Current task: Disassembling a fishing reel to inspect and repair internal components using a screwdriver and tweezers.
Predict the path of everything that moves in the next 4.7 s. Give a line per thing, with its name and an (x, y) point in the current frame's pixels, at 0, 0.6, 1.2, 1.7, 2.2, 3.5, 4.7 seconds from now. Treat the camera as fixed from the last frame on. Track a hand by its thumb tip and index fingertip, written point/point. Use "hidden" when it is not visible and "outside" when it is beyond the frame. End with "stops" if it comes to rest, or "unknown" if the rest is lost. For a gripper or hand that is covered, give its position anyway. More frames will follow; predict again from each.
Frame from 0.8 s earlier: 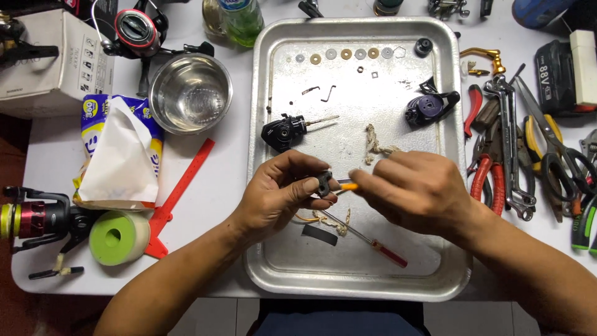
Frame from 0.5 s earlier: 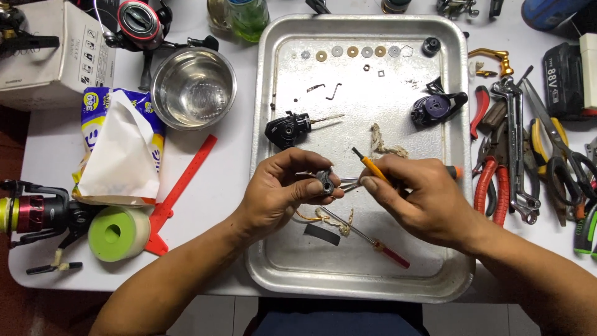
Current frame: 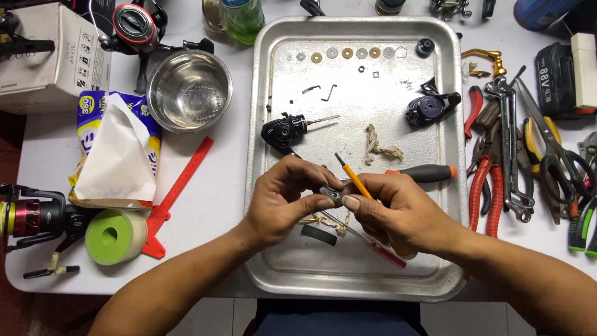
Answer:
small orange screwdriver: (356, 181) (361, 179) (360, 181) (349, 194) (345, 196) stops
small dark gray reel part: (332, 194) (335, 202) (339, 199) (320, 179) (322, 185) (327, 191) (327, 190)
left hand: (335, 203)/(324, 179) (338, 213)/(333, 199) (334, 198)/(333, 213) (318, 169)/(314, 196) (321, 176)/(317, 201) (325, 189)/(312, 205) (322, 189)/(311, 202)
right hand: (345, 201)/(342, 216) (348, 210)/(354, 221) (346, 195)/(352, 204) (361, 203)/(343, 185) (351, 211)/(340, 189) (357, 213)/(348, 197) (355, 214)/(348, 200)

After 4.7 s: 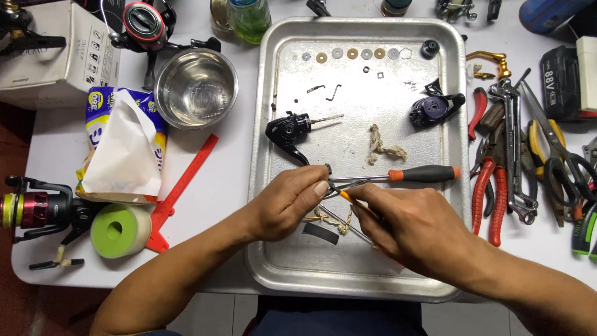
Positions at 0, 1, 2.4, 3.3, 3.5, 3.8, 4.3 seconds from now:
small orange screwdriver: (347, 196) (350, 219) (345, 220) (353, 213) (357, 222) (361, 228) (347, 191)
small dark gray reel part: (329, 187) (325, 215) (331, 215) (338, 207) (343, 217) (347, 226) (328, 184)
left hand: (325, 186)/(314, 199) (330, 201)/(310, 213) (340, 202)/(316, 216) (342, 192)/(323, 212) (351, 204)/(323, 219) (356, 215)/(330, 226) (329, 172)/(322, 197)
right hand: (357, 211)/(351, 198) (364, 226)/(351, 217) (354, 229)/(354, 221) (356, 220)/(376, 230) (362, 229)/(383, 235) (365, 234)/(390, 240) (350, 198)/(354, 206)

